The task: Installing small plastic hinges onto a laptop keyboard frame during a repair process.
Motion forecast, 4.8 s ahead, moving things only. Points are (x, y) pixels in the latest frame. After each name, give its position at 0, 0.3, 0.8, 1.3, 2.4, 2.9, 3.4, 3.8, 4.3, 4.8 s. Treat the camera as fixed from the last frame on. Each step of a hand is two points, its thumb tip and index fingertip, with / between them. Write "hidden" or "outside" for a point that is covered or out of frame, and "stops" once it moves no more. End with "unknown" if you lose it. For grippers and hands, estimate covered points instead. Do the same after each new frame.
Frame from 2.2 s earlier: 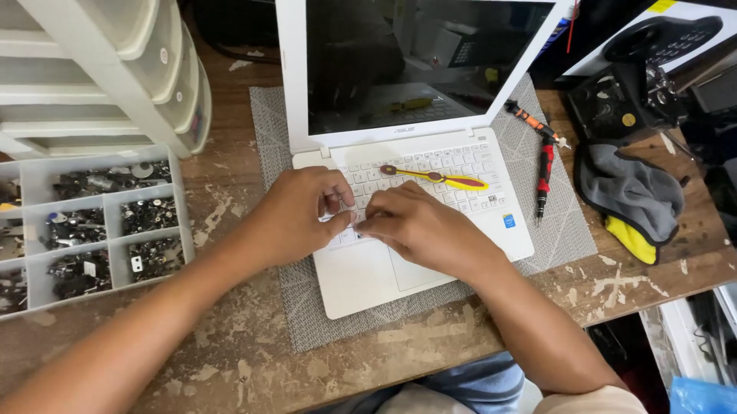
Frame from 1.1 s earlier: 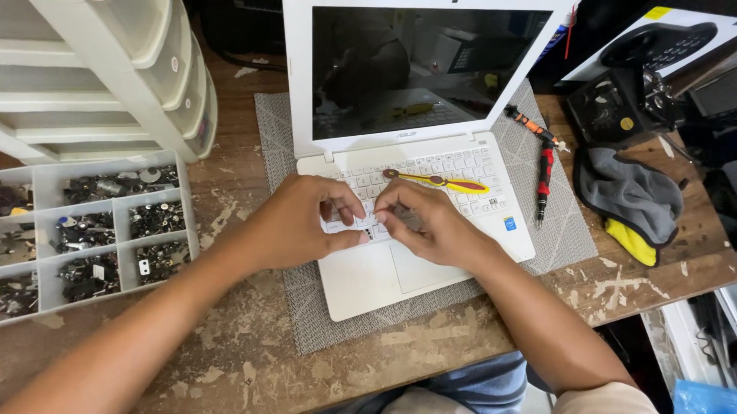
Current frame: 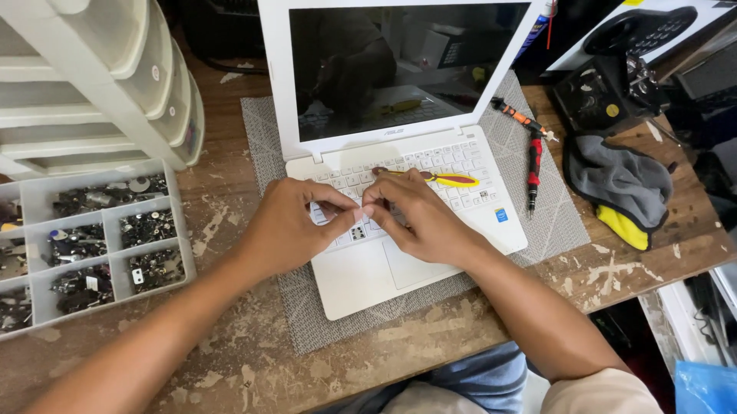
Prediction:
small white plastic key hinge: (363, 212) (359, 209) (362, 205) (359, 207) (357, 223) (358, 216) (356, 219) (358, 231) (353, 217) (357, 224)
left hand: (356, 219)/(356, 220) (354, 213)/(354, 217) (356, 205)/(359, 211) (356, 204)/(358, 217) (352, 227)/(348, 228) (348, 225)/(347, 224) (348, 231)/(352, 232) (349, 233)/(356, 235) (336, 219)/(347, 217) (340, 223)/(349, 222)
right hand: (366, 208)/(365, 212) (368, 207)/(365, 209) (367, 211)/(360, 201) (366, 212)/(361, 211) (365, 226)/(364, 226) (368, 216)/(366, 218) (371, 213)/(358, 216) (366, 228)/(359, 233) (367, 221)/(355, 218) (368, 223)/(360, 216)

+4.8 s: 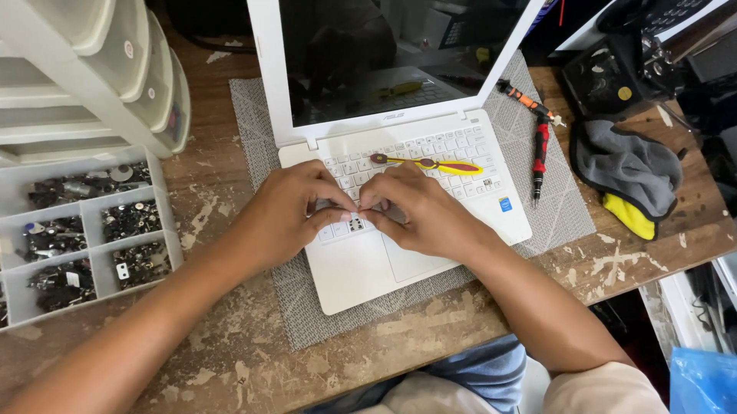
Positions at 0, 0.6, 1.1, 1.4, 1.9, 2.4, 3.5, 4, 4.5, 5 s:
left hand: (336, 213)/(346, 212) (334, 218)/(342, 217) (335, 219)/(344, 219) (333, 220)/(344, 219) (332, 223)/(344, 222) (334, 225)/(344, 219) (327, 230)/(327, 236) (335, 242)/(331, 242) (337, 249)/(336, 245) (341, 235)/(335, 239)
right hand: (366, 213)/(358, 206) (365, 214)/(357, 206) (364, 214)/(356, 209) (366, 217)/(359, 215) (365, 221)/(373, 234) (363, 216)/(374, 229) (365, 212)/(365, 208) (362, 220)/(363, 211) (370, 205)/(371, 201) (375, 207)/(374, 202)

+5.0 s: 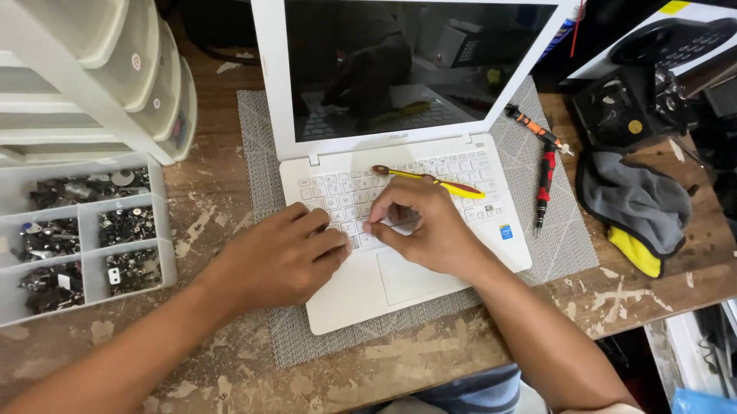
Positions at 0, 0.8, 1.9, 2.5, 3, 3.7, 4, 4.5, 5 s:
left hand: (333, 254)/(328, 257) (333, 275)/(342, 256) (325, 251)/(338, 242) (324, 248)/(335, 242) (324, 250)/(339, 245) (330, 263)/(341, 256) (336, 266)/(336, 262) (334, 260)/(338, 250) (322, 256)/(337, 251)
right hand: (370, 228)/(369, 223) (367, 225)/(366, 232) (364, 243)/(361, 242) (358, 239)/(362, 249) (369, 230)/(367, 230) (359, 245)/(353, 243) (366, 239)/(360, 236) (357, 240)/(353, 234) (359, 238)/(355, 232)

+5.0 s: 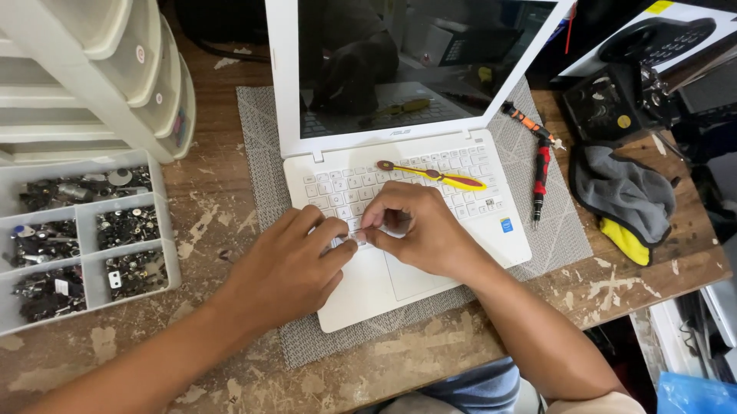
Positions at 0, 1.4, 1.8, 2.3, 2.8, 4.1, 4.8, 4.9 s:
left hand: (329, 255)/(344, 249) (337, 255)/(345, 251) (337, 256)/(350, 244) (338, 262)/(350, 234) (334, 253)/(349, 234) (329, 248)/(350, 225) stops
right hand: (366, 235)/(363, 229) (372, 220)/(370, 215) (378, 217)/(371, 211) (363, 244)/(354, 233) (369, 227)/(377, 233) (366, 247)/(359, 243) (367, 233)/(366, 234) (364, 235)/(365, 235)

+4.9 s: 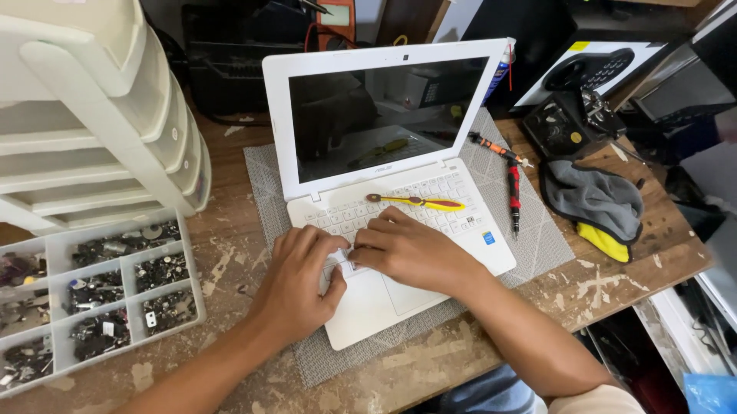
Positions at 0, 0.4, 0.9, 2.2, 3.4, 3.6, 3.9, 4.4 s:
left hand: (332, 274)/(347, 251) (339, 273)/(345, 251) (356, 274)/(357, 265) (345, 265)/(349, 264) (350, 265)/(352, 249) (353, 263)/(352, 252) stops
right hand: (360, 258)/(360, 258) (357, 263)/(357, 261) (360, 263)/(354, 257) (365, 246)/(357, 237) (362, 251)/(354, 239) stops

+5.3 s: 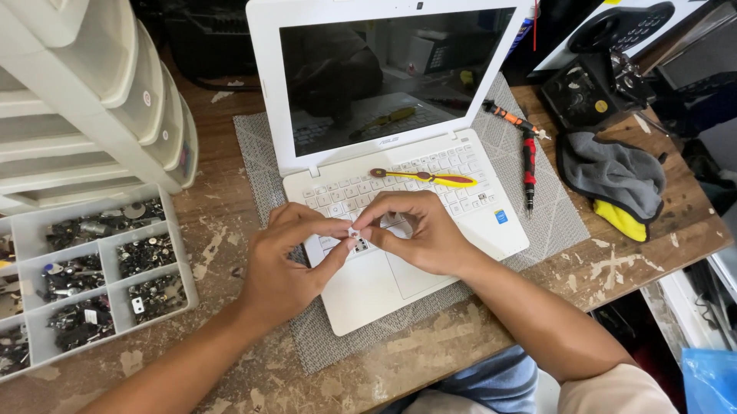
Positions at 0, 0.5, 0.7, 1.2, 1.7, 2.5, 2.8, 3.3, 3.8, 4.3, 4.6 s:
left hand: (348, 243)/(351, 230) (349, 245)/(347, 223) (351, 246)/(345, 226) (343, 243)/(347, 233) (335, 244)/(355, 241) (331, 245)/(348, 240) (330, 245)/(348, 240) stops

